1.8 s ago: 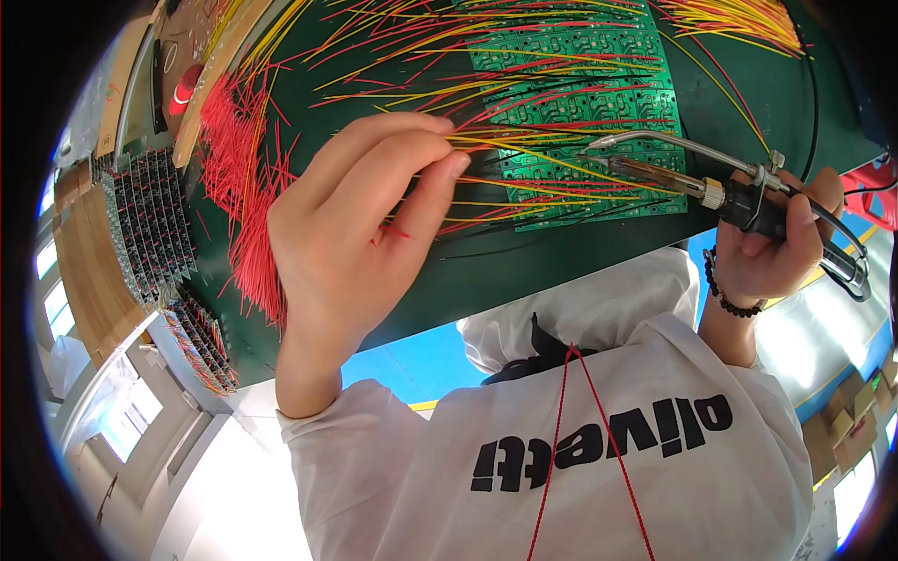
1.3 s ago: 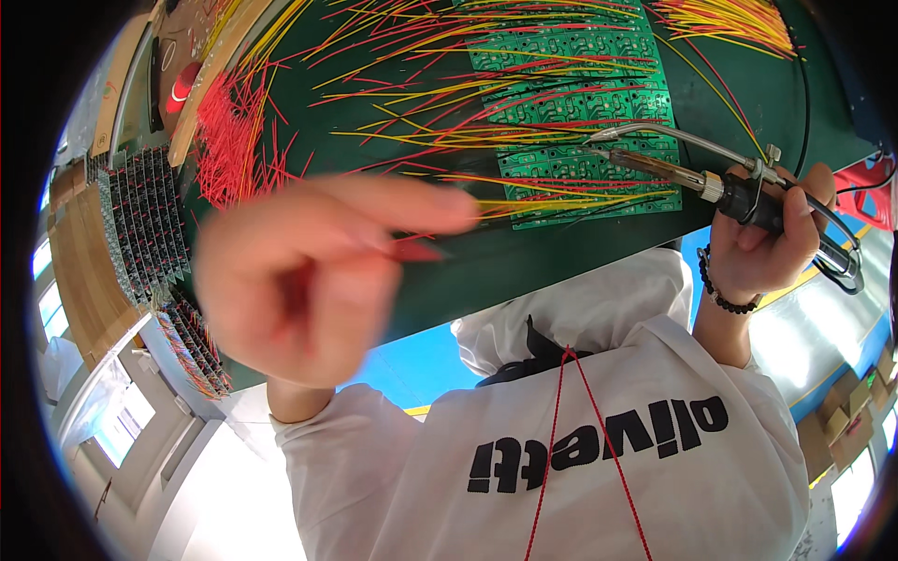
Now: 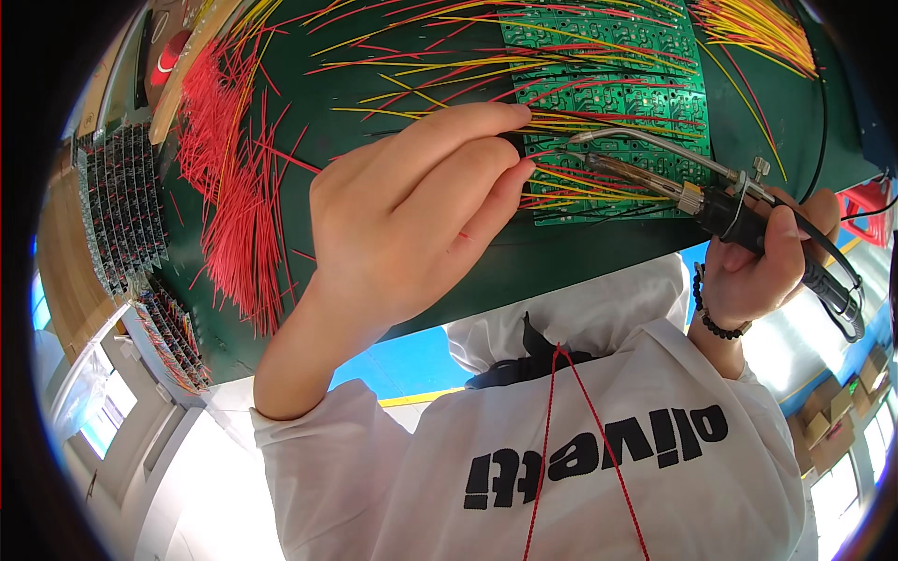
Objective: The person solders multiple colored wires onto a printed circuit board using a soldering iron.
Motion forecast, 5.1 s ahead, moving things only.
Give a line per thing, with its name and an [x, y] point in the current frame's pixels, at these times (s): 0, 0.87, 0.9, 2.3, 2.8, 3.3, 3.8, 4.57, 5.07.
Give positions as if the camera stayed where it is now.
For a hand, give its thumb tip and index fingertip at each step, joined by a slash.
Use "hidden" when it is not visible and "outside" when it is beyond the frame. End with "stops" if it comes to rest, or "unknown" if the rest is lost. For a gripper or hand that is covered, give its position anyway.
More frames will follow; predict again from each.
soldering iron with solder feed tube: [721, 213] [770, 201] [771, 199] [755, 191] [757, 211] [815, 211] [812, 215] [747, 208] [745, 206]
small bunch of short red wires: [508, 175] hidden hidden [466, 136] [544, 176] [556, 163] [558, 161] [545, 162] [546, 163]
left hand: [492, 166]/[486, 157] [453, 141]/[432, 107] [430, 127]/[413, 93] [479, 135]/[468, 118] [527, 166]/[537, 156] [535, 160]/[536, 146] stops
right hand: [782, 205]/[793, 225] [834, 200]/[817, 196] [830, 198]/[815, 202] [807, 182]/[806, 207] [804, 203]/[804, 219] [847, 222]/[836, 233] [846, 226]/[831, 242] [799, 195]/[799, 220] [794, 194]/[801, 222]

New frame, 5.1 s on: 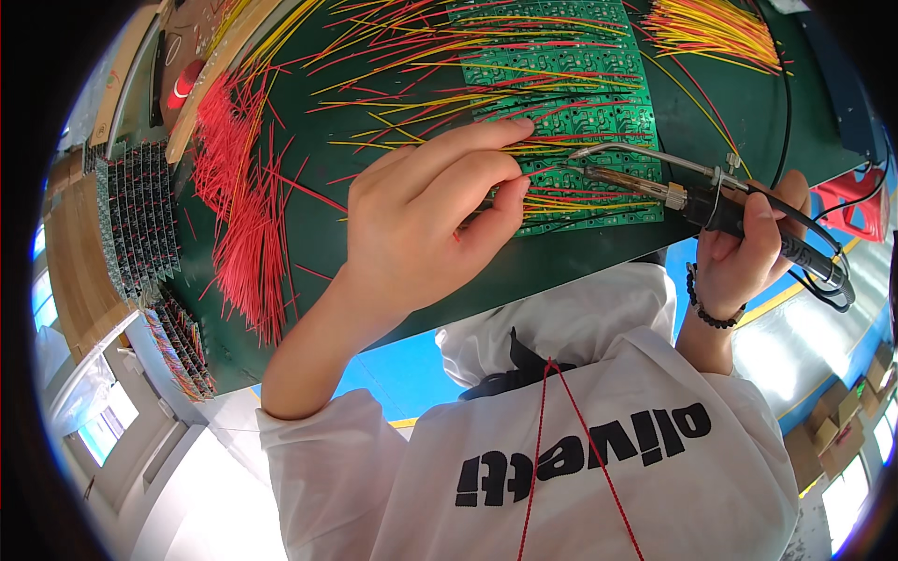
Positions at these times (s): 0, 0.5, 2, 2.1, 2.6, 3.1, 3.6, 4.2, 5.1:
soldering iron with solder feed tube: [706, 208] [733, 208] [748, 207] [745, 206] [745, 214] stops
small bunch of short red wires: [511, 184] [510, 184] [568, 177] [568, 175] [573, 174] stops
left hand: [502, 178]/[503, 167] [500, 177]/[501, 167] [547, 172]/[560, 156] [553, 173]/[561, 159] [550, 178]/[551, 169] stops
right hand: [753, 190]/[766, 217] [782, 196]/[774, 211] [797, 203]/[785, 215] [796, 201]/[786, 219] [795, 211]/[789, 222] [786, 213]/[793, 227] [786, 209]/[794, 226] [785, 210]/[792, 222] [785, 205]/[784, 216]

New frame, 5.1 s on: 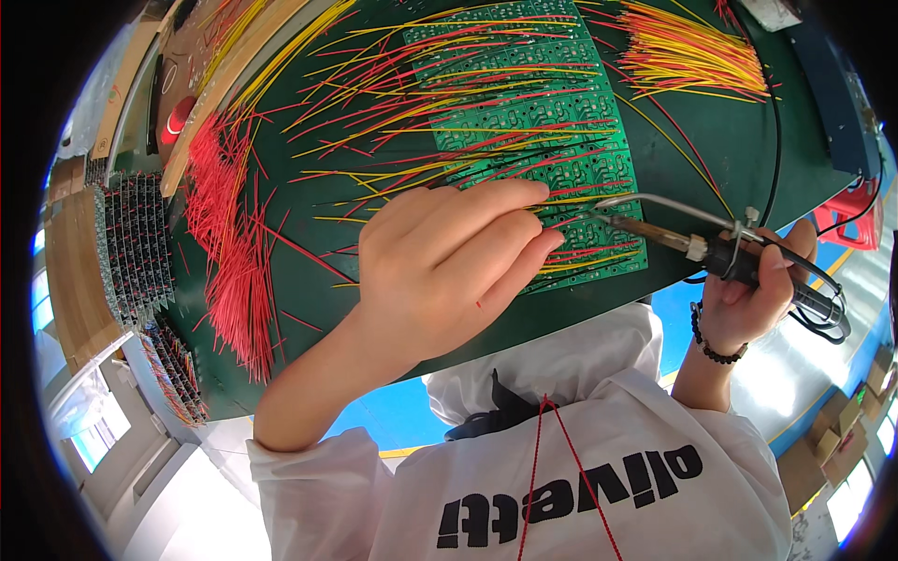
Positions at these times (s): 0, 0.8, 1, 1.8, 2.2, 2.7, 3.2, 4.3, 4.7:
soldering iron with solder feed tube: [724, 258] [723, 238] [712, 228] [725, 235] [777, 224] [768, 230] [773, 236] [742, 260] [737, 250]
small bunch of short red wires: [547, 230] hidden hidden hidden [527, 226] [590, 222] [612, 213] [600, 214] [598, 208]
left hand: [531, 235]/[520, 232] [441, 204]/[449, 189] [430, 192]/[444, 169] [469, 199]/[462, 180] [504, 231]/[509, 223] [562, 225]/[576, 214] [577, 210]/[592, 201] [564, 223]/[578, 213] [566, 218]/[578, 207]
right hand: [769, 243]/[769, 252] [762, 225]/[769, 246] [750, 216]/[762, 236] [767, 222]/[769, 239] [815, 222]/[810, 240] [810, 226]/[805, 249] [821, 237]/[806, 255] [786, 243]/[791, 257] [786, 233]/[788, 254]

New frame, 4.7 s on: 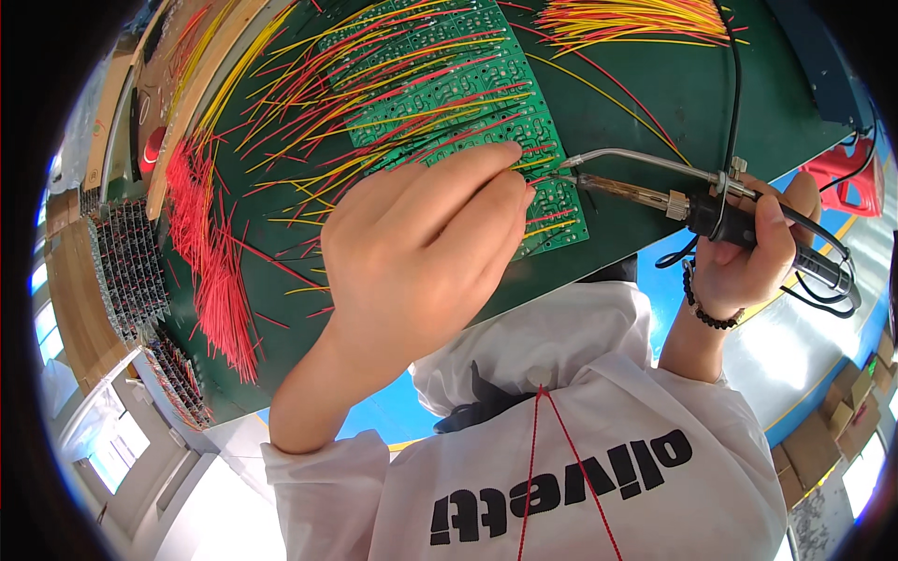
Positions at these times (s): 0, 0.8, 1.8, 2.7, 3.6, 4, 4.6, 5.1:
soldering iron with solder feed tube: [709, 216] [716, 207] [734, 163] [733, 172] [757, 203] [649, 338] [628, 332] [617, 330]
small bunch of short red wires: [530, 184] [529, 185] [274, 293] [234, 286] [400, 378] [439, 302] [431, 290] [429, 287]
left hand: [499, 199]/[505, 186] [501, 200]/[507, 187] [274, 284]/[240, 240] [233, 290]/[238, 268] [406, 361]/[380, 363] [420, 315]/[411, 307] [413, 296]/[407, 297] [410, 294]/[408, 294]
right hand: [765, 192]/[771, 217] [758, 196]/[758, 188] [746, 159]/[767, 144] [784, 168]/[773, 186] [808, 209]/[792, 227] [706, 353]/[729, 329] [689, 342]/[707, 341] [684, 347]/[696, 336]

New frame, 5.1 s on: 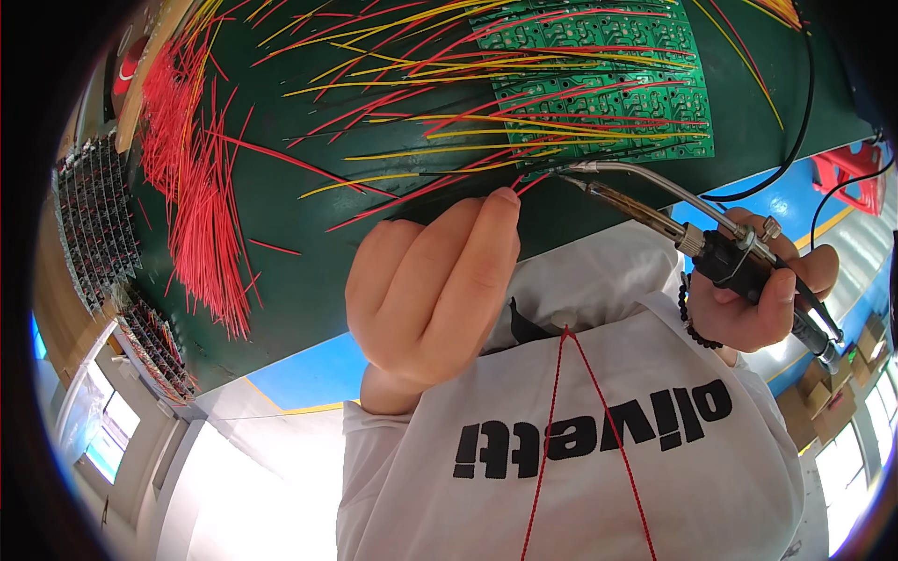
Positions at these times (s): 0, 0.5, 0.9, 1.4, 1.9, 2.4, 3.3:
soldering iron with solder feed tube: [721, 258] [721, 254] [737, 267] [739, 256] [728, 250] [722, 245] [730, 228]
small bunch of short red wires: [522, 187] [522, 183] [522, 186] [524, 185] [525, 185] [525, 184] [493, 183]
left hand: [485, 198]/[499, 191] [484, 203]/[500, 191] [491, 205]/[501, 193] [489, 197]/[501, 196] [486, 200]/[500, 190] [489, 202]/[501, 188] [474, 218]/[475, 193]
right hand: [799, 277]/[788, 273] [800, 258]/[786, 275] [811, 284]/[780, 262] [783, 271]/[806, 190] [791, 275]/[794, 264] [794, 260]/[785, 262] [775, 230]/[779, 232]

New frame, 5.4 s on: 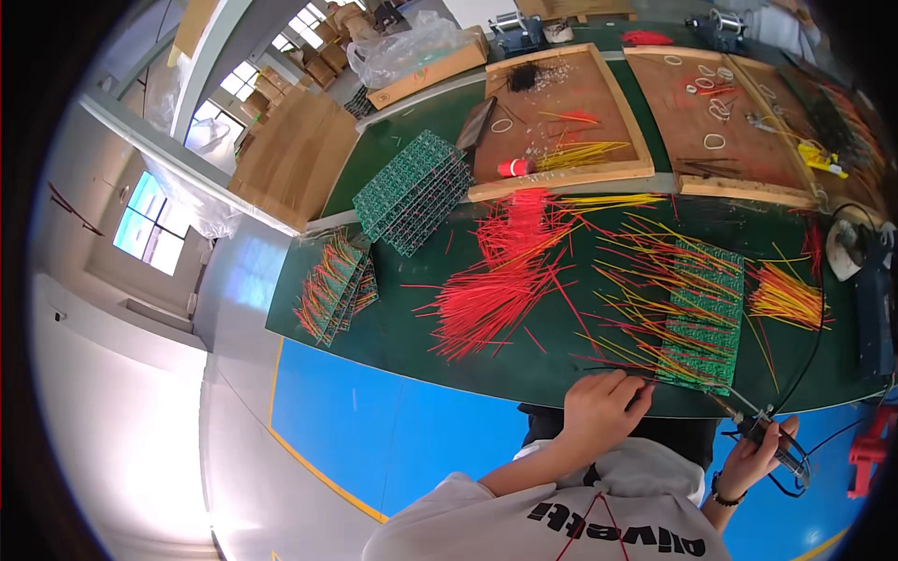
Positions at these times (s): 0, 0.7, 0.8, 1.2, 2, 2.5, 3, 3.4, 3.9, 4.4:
soldering iron with solder feed tube: [752, 428] [752, 426] [751, 428] [745, 445] stops
small bunch of short red wires: [651, 383] [656, 390] [661, 389] [671, 391] stops
left hand: [651, 390]/[638, 386] [644, 392]/[647, 383] [651, 392]/[653, 383] [659, 393]/[667, 385] unknown
right hand: [774, 427]/[772, 429] [779, 422]/[777, 435] [780, 422]/[777, 437] [771, 435]/[774, 451] stops

